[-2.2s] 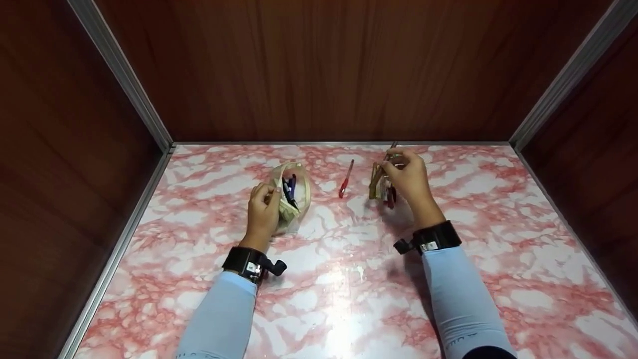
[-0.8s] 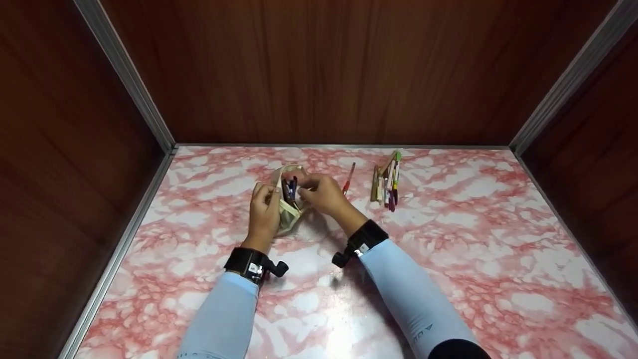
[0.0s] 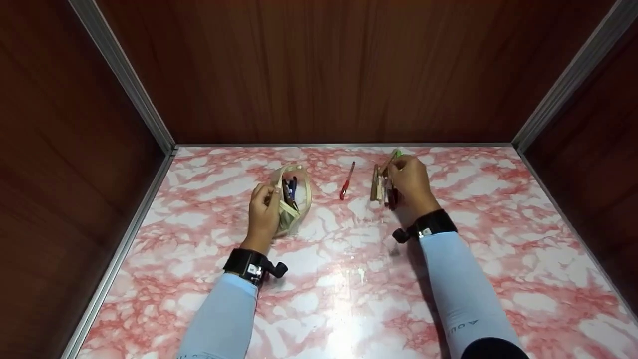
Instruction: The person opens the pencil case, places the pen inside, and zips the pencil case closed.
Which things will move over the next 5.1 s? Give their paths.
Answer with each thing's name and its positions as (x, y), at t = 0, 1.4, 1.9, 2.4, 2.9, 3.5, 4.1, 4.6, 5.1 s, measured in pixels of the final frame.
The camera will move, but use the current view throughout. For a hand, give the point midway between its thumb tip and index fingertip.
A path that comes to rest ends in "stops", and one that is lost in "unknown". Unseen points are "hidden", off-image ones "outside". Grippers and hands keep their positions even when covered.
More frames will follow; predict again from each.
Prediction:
white pen with green cap: (394, 166) (391, 165) (352, 166) (309, 188) (284, 192) stops
right hand: (394, 163) (396, 164) (358, 170) (319, 194) (293, 196) (327, 185) (381, 173) (391, 174) (393, 180)

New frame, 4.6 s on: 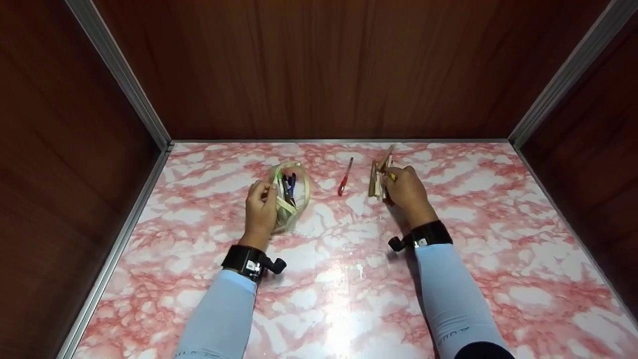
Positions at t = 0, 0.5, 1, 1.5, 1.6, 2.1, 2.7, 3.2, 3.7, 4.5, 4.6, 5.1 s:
pale pink and white pen: (388, 173) (388, 173) (388, 173) (391, 163) (390, 163) (364, 166) (301, 184) (281, 189) (292, 186) stops
right hand: (389, 170) (391, 176) (401, 171) (395, 165) (392, 165) (366, 163) (305, 183) (288, 186) (321, 180) (401, 167) (402, 168) (401, 174)

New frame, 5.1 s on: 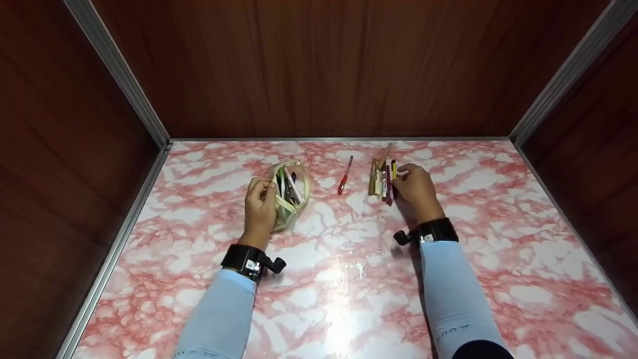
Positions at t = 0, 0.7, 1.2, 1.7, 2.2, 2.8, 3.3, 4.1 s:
yellow and black pen: (394, 177) (399, 187) (399, 188) (401, 166) (354, 164) (296, 181) (286, 189) (286, 188)
right hand: (401, 172) (406, 177) (409, 180) (403, 163) (357, 162) (300, 184) (300, 185) (374, 146)

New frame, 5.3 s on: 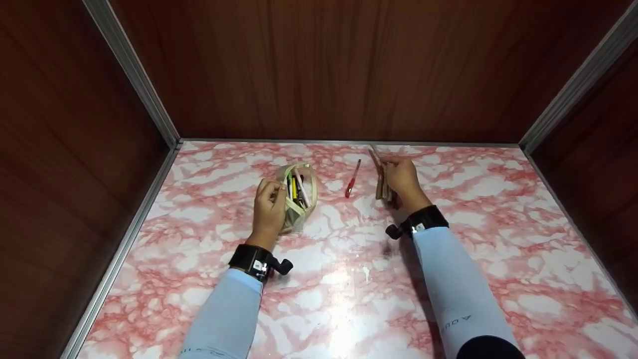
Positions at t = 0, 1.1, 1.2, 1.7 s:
small scissors with translucent cover: (379, 162) (314, 192) (308, 189) (300, 197)
right hand: (389, 157) (318, 189) (311, 190) (309, 193)

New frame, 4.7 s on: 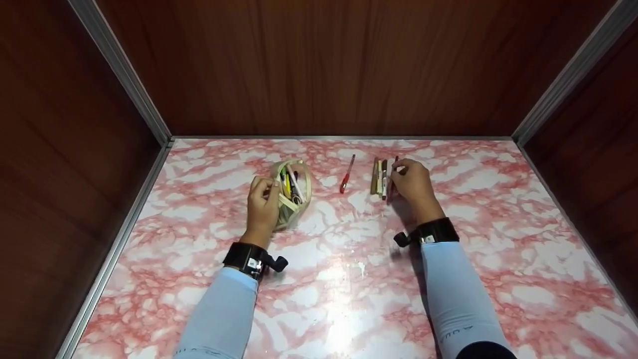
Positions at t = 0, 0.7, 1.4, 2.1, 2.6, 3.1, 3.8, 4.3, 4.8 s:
magenta pen: (392, 178) (352, 167) (294, 181) (294, 183) hidden hidden hidden hidden hidden
right hand: (397, 166) (357, 159) (296, 183) (292, 194) (329, 176) (385, 163) (390, 169) (390, 173) (396, 173)

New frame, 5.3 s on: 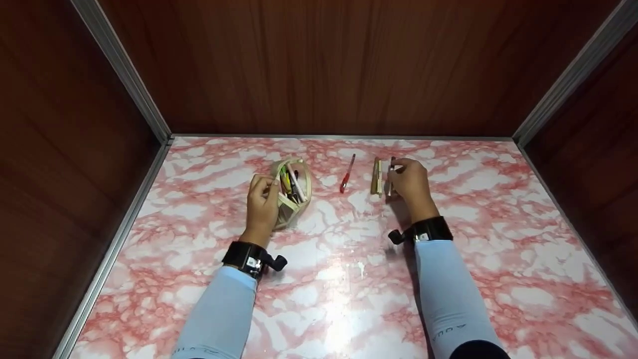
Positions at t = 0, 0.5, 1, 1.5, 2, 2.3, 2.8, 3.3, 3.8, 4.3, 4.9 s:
white marker with brown cap: (391, 177) (352, 179) (306, 185) (287, 186) (286, 189) stops
right hand: (395, 164) (354, 170) (309, 178) (290, 181) (299, 177) (339, 165) (381, 165) (387, 166) (385, 172) (387, 176) (392, 170)

